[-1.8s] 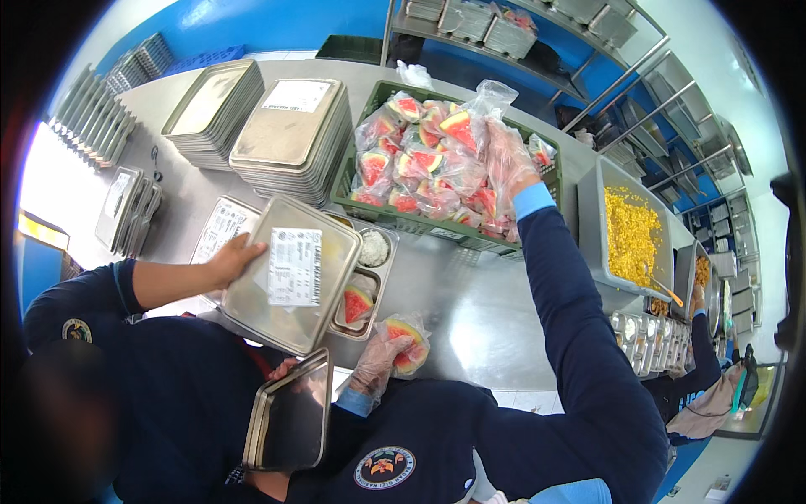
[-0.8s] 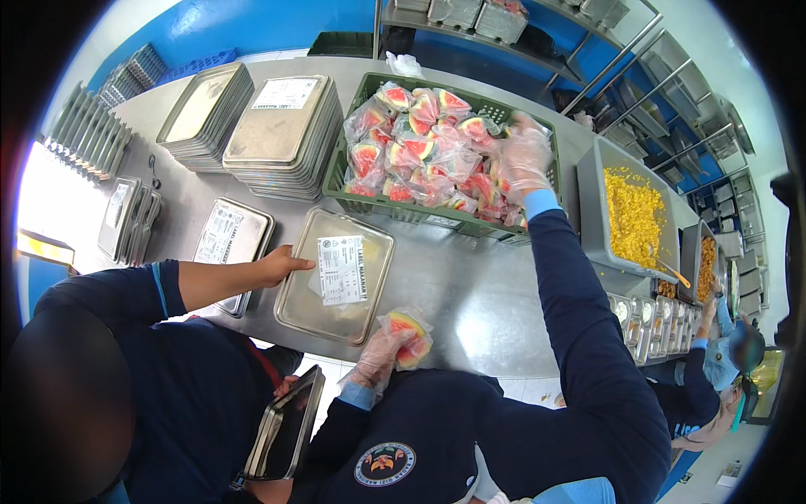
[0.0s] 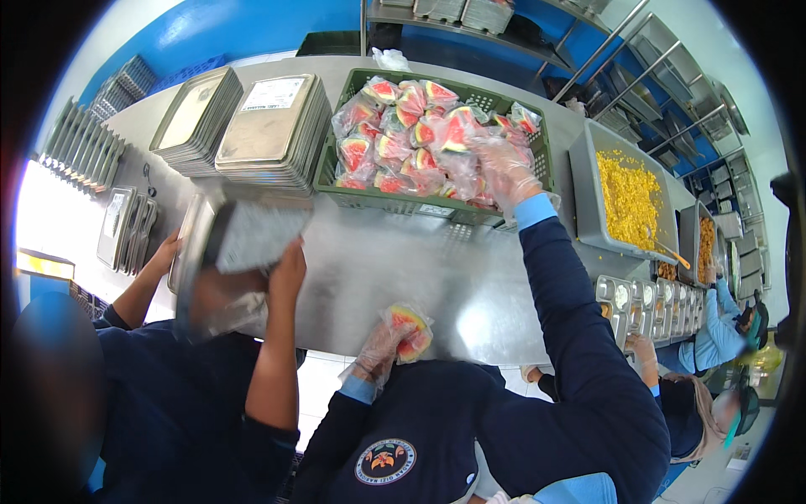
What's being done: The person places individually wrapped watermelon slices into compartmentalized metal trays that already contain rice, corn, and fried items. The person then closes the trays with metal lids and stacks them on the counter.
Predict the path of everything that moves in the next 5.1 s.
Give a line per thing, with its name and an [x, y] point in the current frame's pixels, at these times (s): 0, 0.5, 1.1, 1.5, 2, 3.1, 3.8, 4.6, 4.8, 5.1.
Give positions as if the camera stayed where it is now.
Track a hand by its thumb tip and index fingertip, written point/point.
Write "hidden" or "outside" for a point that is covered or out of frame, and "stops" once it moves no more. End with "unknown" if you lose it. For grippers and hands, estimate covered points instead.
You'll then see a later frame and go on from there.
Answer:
wrapped watermelon slice: [408, 331] [412, 333] [413, 335] [392, 339] [394, 330] [394, 280] [421, 328] [435, 340] [449, 351] [462, 365]
wrapped watermelon slice: [457, 131] [518, 140] hidden hidden hidden hidden hidden hidden hidden hidden
wrapped watermelon slice: hidden hidden [451, 162] [425, 135] [452, 133] [413, 236] [459, 210] [450, 311] [463, 326] [539, 309]
left hand: [411, 325]/[413, 316] [407, 319]/[409, 309] [418, 331]/[418, 317] [396, 331]/[398, 322] [398, 323]/[401, 316] [393, 277]/[409, 253] [429, 335]/[433, 315] [442, 311]/[446, 310] [462, 320]/[463, 322] [466, 360]/[473, 337]
right hand: [466, 145]/[461, 137] [513, 161]/[510, 149] [445, 143]/[450, 137] [437, 135]/[444, 135] [478, 125]/[467, 121] [458, 250]/[439, 225] [487, 208]/[463, 197] [456, 314]/[457, 302] [475, 327]/[473, 323] [550, 315]/[542, 312]

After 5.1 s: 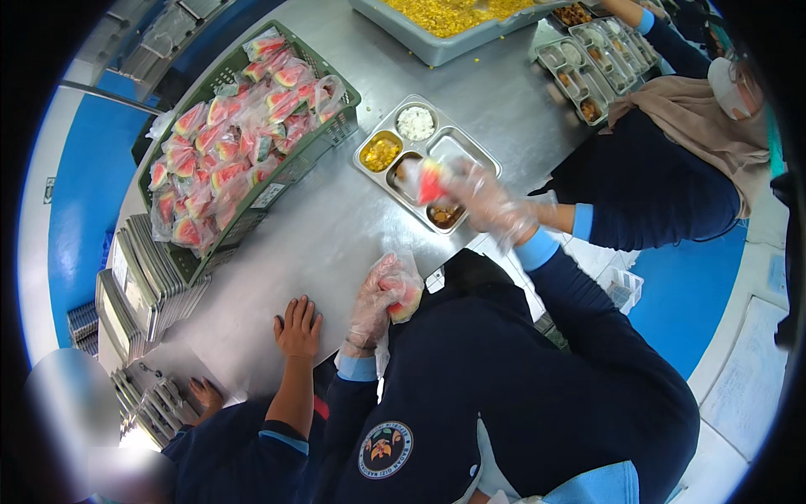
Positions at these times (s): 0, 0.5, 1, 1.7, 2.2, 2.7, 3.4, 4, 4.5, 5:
wrapped watermelon slice: [402, 292] [398, 265] [469, 227] [476, 214] [482, 196] [513, 128] [507, 132] stops
wrapped watermelon slice: [429, 181] [437, 173] [451, 176] stops
metal compartment meal tray: [426, 164] [426, 164] [426, 164] [426, 164] [426, 164] [426, 164] [417, 158] [423, 176] [451, 185] [497, 156]
metal compartment meal tray: hidden [607, 87] [607, 87] [607, 87] [607, 87] [607, 87] [607, 87] [495, 120] [500, 131] [461, 139]
left hand: [398, 290]/[394, 257] [394, 271]/[358, 241] [457, 237]/[409, 191] [452, 216]/[443, 194] [457, 217]/[448, 203] [387, 250]/[382, 243] [380, 242]/[377, 234] [399, 250]/[384, 248] [443, 243]/[419, 273] [530, 158]/[516, 158]
right hand: [440, 183]/[436, 180] [427, 166]/[437, 153] [469, 205]/[452, 197] [464, 216]/[434, 185] [478, 192]/[468, 175] [506, 115]/[508, 111] [502, 123]/[501, 111] [504, 105]/[500, 97] [501, 117]/[483, 103] [560, 115]/[532, 101]

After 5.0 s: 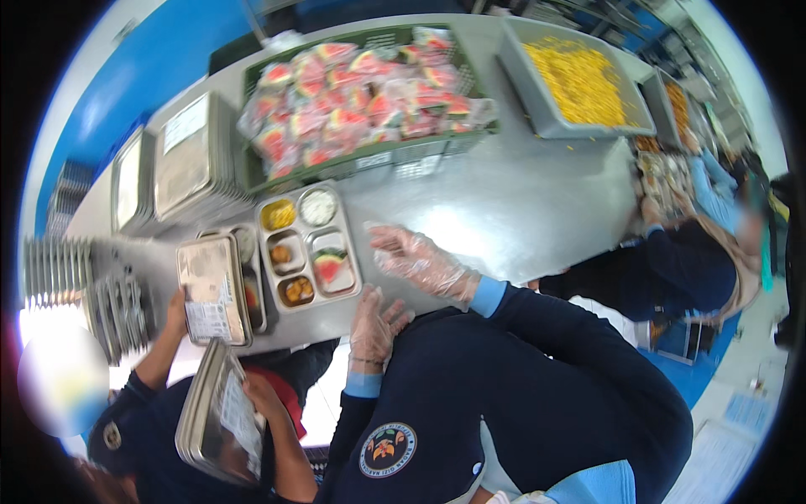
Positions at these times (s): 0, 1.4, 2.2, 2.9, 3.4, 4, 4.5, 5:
wrapped watermelon slice: hidden [471, 105] [518, 209] [554, 199] [403, 240] stops
metal compartment meal tray: hidden [538, 196] [538, 196] [538, 196] [523, 200] [384, 227] [360, 176] [360, 176]
left hand: [371, 293]/[371, 285] [438, 182]/[410, 146] [527, 211]/[514, 203] [494, 242]/[484, 242] [470, 252]/[458, 249] [416, 308]/[415, 309] [426, 300]/[425, 299] [386, 260]/[384, 263]
right hand: [383, 261]/[373, 230] [495, 70]/[486, 72] [536, 216]/[524, 217] [554, 217]/[558, 224] [545, 198]/[542, 193] [425, 230]/[421, 217] [383, 93]/[388, 91] [368, 95]/[375, 85]

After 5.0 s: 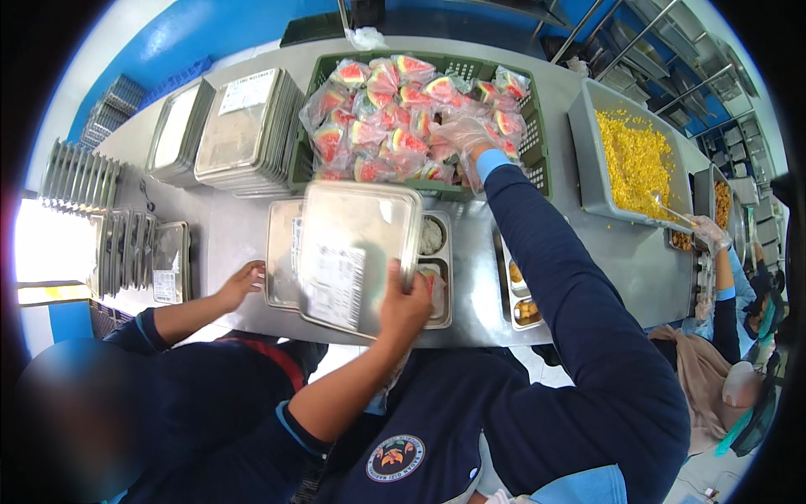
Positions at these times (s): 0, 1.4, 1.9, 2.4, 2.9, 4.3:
wrapped watermelon slice: [443, 145] [535, 299] [529, 284] [554, 273] [359, 289] [359, 289]
metal compartment meal tray: [519, 283] [519, 283] [519, 283] [519, 283] [519, 283] [342, 266]
metal compartment meal tray: hidden hidden [647, 297] [647, 297] [647, 297] [543, 263]
left hand: [407, 298]/[405, 302] [564, 304]/[564, 286] [556, 287]/[551, 274] [521, 303]/[514, 292] [480, 303]/[475, 296] [321, 287]/[307, 275]
right hand: [435, 128]/[444, 118] [576, 289]/[571, 271] [579, 298]/[562, 290] [562, 277]/[568, 269] [567, 281]/[571, 281] [517, 279]/[524, 275]

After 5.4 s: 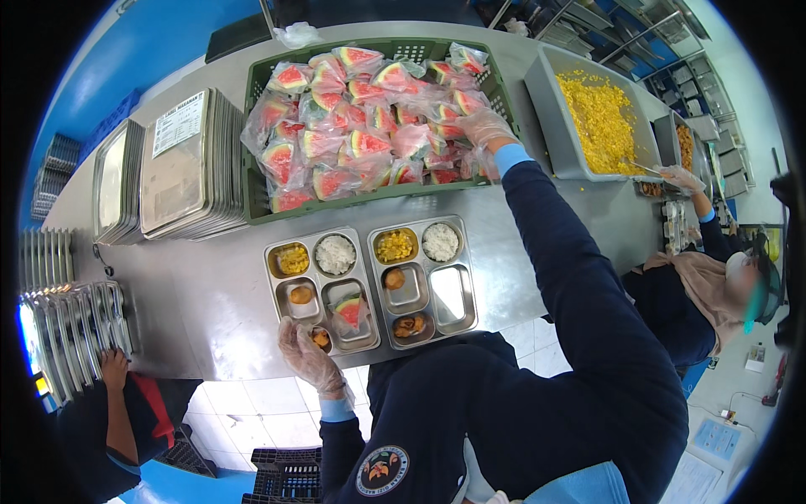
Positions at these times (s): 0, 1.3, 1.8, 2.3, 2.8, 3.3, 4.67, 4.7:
wrapped watermelon slice: [469, 105] [431, 246] [441, 276] [432, 273] [432, 264] [450, 292] [371, 298] [371, 298]
left hand: [300, 330]/[288, 320] [441, 258]/[429, 217] [444, 302]/[434, 246] [433, 296]/[422, 249] [430, 284]/[420, 238] [452, 297]/[454, 277] [310, 366]/[295, 356] [310, 368]/[294, 358]
right hand: [458, 123]/[467, 120] [469, 248]/[461, 233] [457, 236]/[440, 198] [466, 276]/[446, 260] [459, 277]/[446, 256] [475, 300]/[480, 287] [381, 112]/[384, 103] [386, 112]/[381, 103]

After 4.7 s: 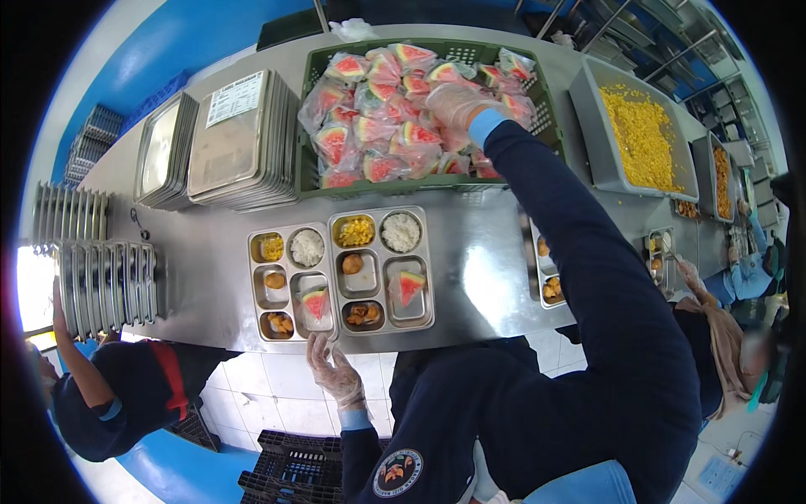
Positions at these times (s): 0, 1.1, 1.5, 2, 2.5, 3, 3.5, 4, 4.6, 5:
wrapped watermelon slice: [451, 130] [576, 264] [566, 262] [528, 267] [482, 273] [430, 279] stops
wrapped watermelon slice: hidden hidden hidden hidden hidden hidden hidden hidden [452, 145] [470, 113]
metal compartment meal tray: [292, 283] [292, 283] [292, 283] [286, 282] [292, 282] [249, 283] stops
metal compartment meal tray: [382, 271] [382, 271] [382, 271] [366, 265] [380, 268] [323, 269] stops
metal compartment meal tray: [545, 267] [545, 267] [545, 247] [535, 253] [471, 260] [407, 258] stops
left hand: [335, 348]/[321, 335] [445, 303]/[441, 289] [415, 334]/[409, 321] [271, 349]/[256, 352] [268, 334]/[260, 333] [278, 334]/[271, 335] [287, 350]/[280, 347] [293, 336]/[284, 331] [285, 344]/[274, 338] [308, 306]/[294, 288]
right hand: [436, 109]/[432, 101] [583, 260]/[582, 247] [575, 256]/[573, 250] [542, 262]/[545, 264] [475, 270]/[477, 265] [458, 171]/[459, 176] [442, 116]/[446, 114] [443, 118]/[442, 109] [453, 112]/[452, 112] [490, 124]/[487, 121]

